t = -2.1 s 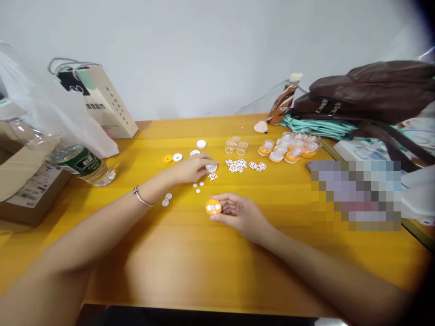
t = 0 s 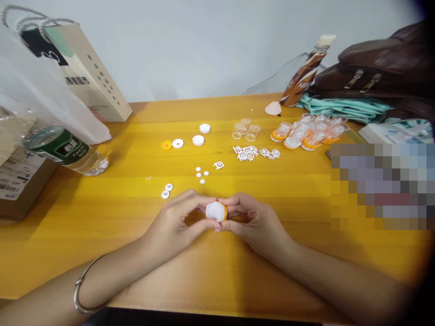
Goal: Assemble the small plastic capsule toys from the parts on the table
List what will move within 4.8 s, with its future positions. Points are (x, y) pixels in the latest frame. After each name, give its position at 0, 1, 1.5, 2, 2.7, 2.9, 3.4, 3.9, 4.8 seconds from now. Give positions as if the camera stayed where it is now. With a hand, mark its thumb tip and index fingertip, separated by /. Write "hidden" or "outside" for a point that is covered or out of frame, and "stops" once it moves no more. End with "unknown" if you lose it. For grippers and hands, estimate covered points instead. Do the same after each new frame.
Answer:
white lattice plastic piece: (275, 154) (275, 154) (275, 154) (275, 154) (279, 158) (253, 172) (226, 190) (220, 199) (213, 192)
white lattice plastic piece: (219, 165) (219, 165) (219, 165) (219, 165) (219, 165) (219, 165) (218, 167) (211, 174) (194, 193)
left hand: (217, 224)/(218, 205) (213, 225)/(222, 203) (210, 220)/(223, 202) (208, 218)/(218, 204) (209, 205)/(213, 186) (211, 178)/(217, 172) (218, 168)/(220, 167) (218, 166)/(223, 169) (196, 198)/(198, 194)
right hand: (219, 224)/(220, 209) (217, 228)/(219, 208) (215, 214)/(211, 211) (271, 157)/(269, 145) (279, 159)/(276, 153) (259, 169)/(257, 165) (234, 192)/(231, 183) (228, 198)/(225, 192) (214, 190)/(218, 188)

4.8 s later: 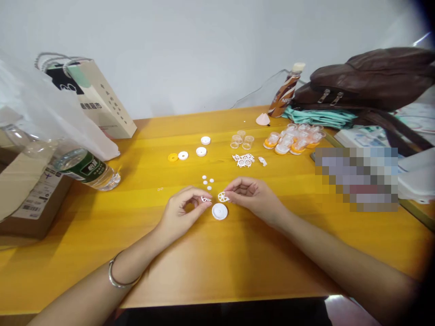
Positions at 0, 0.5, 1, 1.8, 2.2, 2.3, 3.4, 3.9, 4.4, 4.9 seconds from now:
white lattice plastic piece: (223, 197) (223, 201) (225, 190) (226, 197) (226, 197) (226, 197) (231, 201) (232, 203) (230, 200) (227, 195)
white lattice plastic piece: (206, 199) (211, 202) (214, 199) (219, 206) (220, 203) (220, 203) (233, 203) (233, 205) (233, 201) (231, 198)
white lattice plastic piece: hidden hidden hidden hidden hidden hidden (239, 154) (243, 161) (215, 182) (212, 190)
left hand: (209, 203)/(210, 199) (209, 207)/(215, 200) (214, 206)/(218, 196) (217, 214)/(221, 204) (219, 209)/(218, 209) (220, 208)/(219, 211) (226, 172)/(233, 166) (241, 160)/(244, 163) (213, 177)/(222, 177) (214, 198)/(216, 192)
right hand: (224, 195)/(227, 193) (224, 203)/(225, 199) (225, 201)/(224, 195) (224, 205)/(225, 198) (225, 205)/(227, 199) (224, 206)/(228, 201) (228, 207)/(226, 204) (227, 211)/(225, 207) (227, 208)/(226, 202) (227, 204)/(224, 196)

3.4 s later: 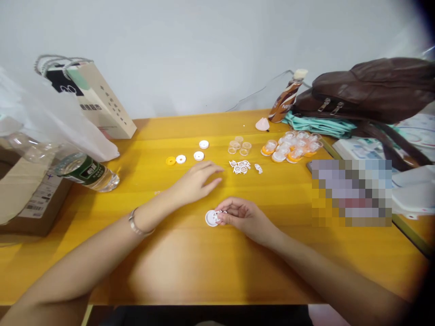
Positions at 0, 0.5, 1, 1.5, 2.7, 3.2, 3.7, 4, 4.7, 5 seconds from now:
white lattice plastic piece: (219, 216) (218, 217) (219, 213) (217, 209) (217, 213) (213, 205) (210, 214) (210, 215) (214, 211) (216, 209)
white lattice plastic piece: (233, 164) (237, 169) (207, 192) (204, 200) (210, 214) (206, 206) (206, 212) hidden hidden hidden
left hand: (220, 181)/(226, 175) (236, 167)/(239, 171) (206, 187)/(215, 187) (206, 207)/(209, 200) (214, 220)/(220, 206) (209, 211)/(214, 202) (206, 215)/(212, 212) (207, 217)/(215, 216) (208, 220)/(217, 218) (208, 213)/(214, 205)
right hand: (218, 217)/(218, 212) (217, 222)/(216, 216) (218, 217)/(218, 211) (218, 213)/(216, 205) (216, 214)/(225, 206) (218, 212)/(224, 204) (212, 224)/(213, 212) (212, 224)/(213, 213) (213, 224)/(212, 214) (213, 219)/(211, 209)

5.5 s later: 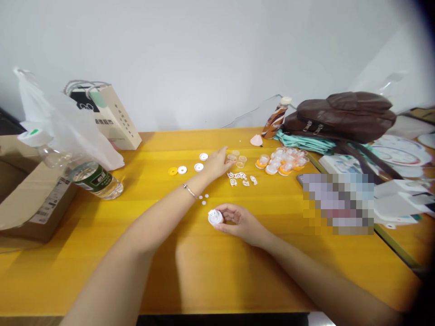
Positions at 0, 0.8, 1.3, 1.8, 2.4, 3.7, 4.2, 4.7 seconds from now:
clear plastic dome: (230, 162) (200, 202) (204, 208) (207, 212) (208, 215) stops
left hand: (233, 162)/(230, 152) (201, 210)/(198, 195) (206, 217)/(205, 202) (207, 219)/(209, 207) (213, 226)/(203, 227) (206, 219)/(204, 214) (207, 223)/(205, 218) (208, 218)/(204, 215)
right hand: (215, 228)/(214, 215) (213, 226)/(210, 214) (212, 228)/(212, 215) (212, 228)/(212, 218) (214, 228)/(218, 217) (212, 230)/(214, 223) (211, 231)/(216, 221) (211, 230)/(216, 225)

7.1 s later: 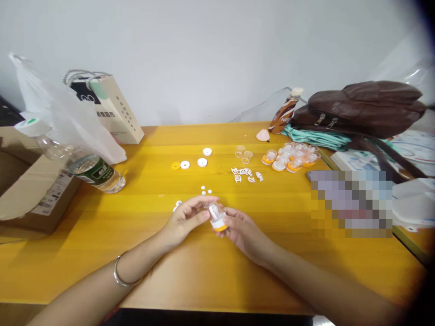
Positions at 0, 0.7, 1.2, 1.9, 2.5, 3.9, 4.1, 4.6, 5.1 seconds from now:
orange round base with white gears: (220, 228) (219, 235) (220, 224) (221, 220) (221, 221) hidden hidden hidden hidden
white round plastic cap: (219, 223) (217, 229) (217, 219) (217, 214) (218, 215) (221, 224) (222, 217) hidden hidden
clear plastic dome: (215, 212) (212, 218) (211, 210) (210, 206) (210, 207) (221, 219) (225, 210) (278, 147) hidden
left hand: (210, 213)/(215, 199) (211, 218)/(216, 210) (217, 227)/(222, 212) (218, 221)/(219, 213) (219, 222)/(219, 216) (222, 229)/(225, 219) (222, 230)/(224, 210) (222, 241)/(232, 226) (224, 244)/(232, 231)
right hand: (221, 217)/(217, 218) (220, 226)/(215, 225) (224, 215)/(213, 218) (221, 217)/(214, 220) (224, 215)/(211, 219) (217, 227)/(217, 210) (223, 216)/(221, 205) (279, 142)/(274, 138) (278, 143)/(273, 139)

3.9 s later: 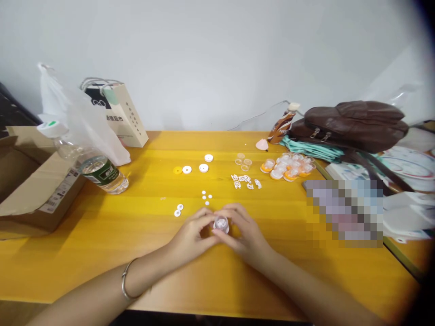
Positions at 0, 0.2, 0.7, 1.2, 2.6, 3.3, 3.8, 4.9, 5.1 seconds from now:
clear plastic dome: (221, 223) (225, 214) (276, 156) hidden hidden hidden hidden hidden hidden
orange disc with center hole: (177, 170) (177, 170) (177, 170) (177, 170) (194, 188) (215, 226) (215, 226) (228, 210) (224, 214)
small white gear: (180, 206) (180, 206) (180, 206) (180, 206) hidden hidden hidden (219, 225) (215, 221)
left hand: (222, 232)/(225, 223) (222, 233)/(224, 215) (221, 244)/(232, 230) (223, 247)/(231, 235) (194, 193)/(193, 185) (183, 203)/(184, 201) (186, 203)/(187, 202) (221, 230)/(221, 224) (219, 224)/(219, 223)
right hand: (218, 231)/(217, 213) (224, 219)/(221, 209) (277, 152)/(273, 148) (276, 153)/(272, 149) (226, 217)/(218, 208) (226, 218)/(217, 209) (216, 237)/(213, 215) (228, 216)/(225, 208) (225, 219)/(222, 211)

